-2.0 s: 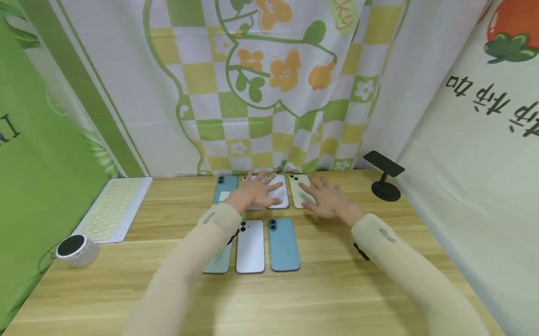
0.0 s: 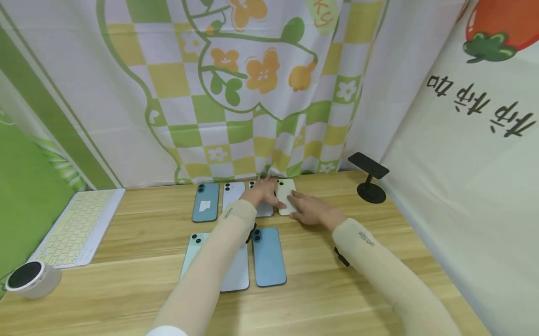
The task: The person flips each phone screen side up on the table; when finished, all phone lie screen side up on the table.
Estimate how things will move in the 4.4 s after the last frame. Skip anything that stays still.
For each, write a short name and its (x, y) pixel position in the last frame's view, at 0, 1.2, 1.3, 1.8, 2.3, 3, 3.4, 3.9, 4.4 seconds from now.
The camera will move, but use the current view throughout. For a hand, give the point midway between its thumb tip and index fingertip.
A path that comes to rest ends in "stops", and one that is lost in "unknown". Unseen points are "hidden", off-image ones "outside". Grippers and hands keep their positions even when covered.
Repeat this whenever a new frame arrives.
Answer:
left hand: (285, 190) (283, 181) (283, 182) (285, 182) (291, 182) (301, 197) (298, 199) stops
right hand: (292, 204) (292, 200) (292, 199) (290, 195) (293, 190) (302, 189) (308, 193) (312, 196) (311, 197)

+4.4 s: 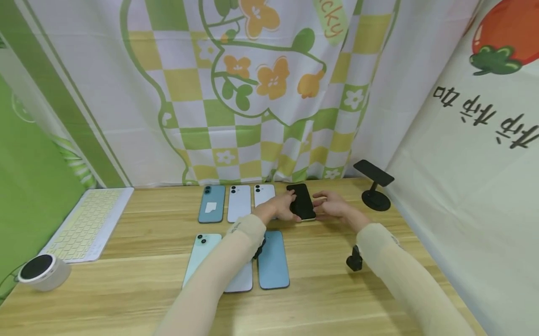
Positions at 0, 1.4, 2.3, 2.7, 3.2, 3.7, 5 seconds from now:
left hand: (303, 206) (268, 196) unknown
right hand: (316, 202) (271, 206) (266, 210) (268, 209) (267, 205) (268, 201) (271, 190)

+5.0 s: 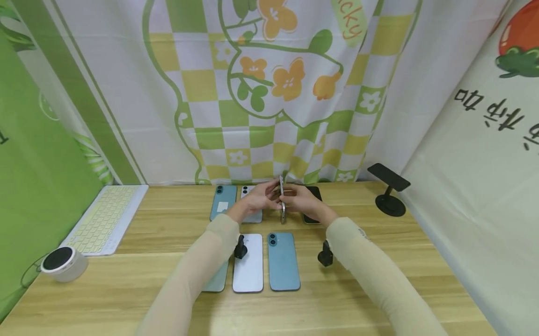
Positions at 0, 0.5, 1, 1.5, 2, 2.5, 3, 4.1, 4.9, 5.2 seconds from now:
left hand: (285, 192) (288, 196) (292, 199) (292, 204) (293, 206) (292, 208) (280, 202) (249, 202) (252, 201) (251, 198)
right hand: (283, 192) (288, 192) (293, 194) (296, 194) (296, 196) (297, 197) (291, 190) (252, 213) stops

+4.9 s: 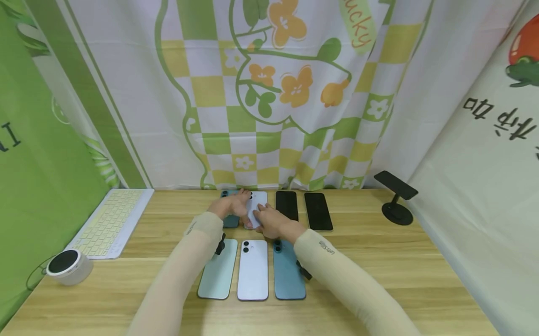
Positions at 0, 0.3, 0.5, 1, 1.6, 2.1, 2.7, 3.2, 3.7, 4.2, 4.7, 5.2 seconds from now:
left hand: (257, 206) (257, 203) (257, 200) (255, 195) (255, 195) (257, 196) (266, 200) (267, 206) (268, 210) (269, 211) (269, 212) (256, 204)
right hand: (258, 219) (259, 218) (260, 217) (260, 213) (261, 212) (263, 203) (266, 200) (270, 204) (272, 203) (269, 204) (267, 204) (257, 196)

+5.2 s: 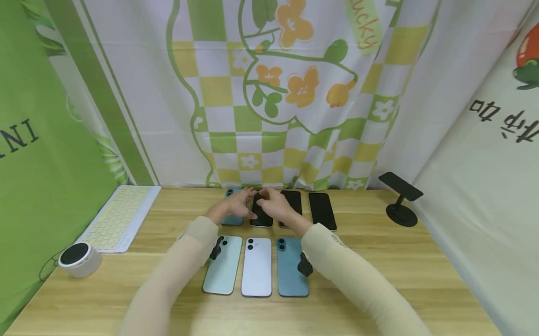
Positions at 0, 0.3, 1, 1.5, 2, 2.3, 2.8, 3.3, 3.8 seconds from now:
left hand: (261, 202) (240, 203) (232, 203) (233, 203) (235, 195) (233, 196) (230, 193) stops
right hand: (262, 195) (247, 206) (235, 216) (235, 216) (236, 216) (237, 217) (237, 216) (238, 211) (237, 202)

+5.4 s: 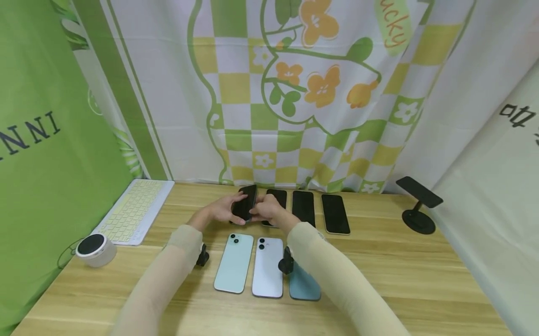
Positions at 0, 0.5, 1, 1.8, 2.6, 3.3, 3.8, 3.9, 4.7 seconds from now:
teal blue phone: (303, 274) (303, 274) (303, 274) (303, 274) (303, 274) (306, 269) (307, 268) stops
left hand: (251, 207) (250, 209) (250, 210) (273, 213) (299, 258) (299, 252) (298, 241) stops
right hand: (254, 206) (254, 204) (256, 203) (274, 205) (303, 273) (302, 274) (305, 268) (306, 267) (310, 256)

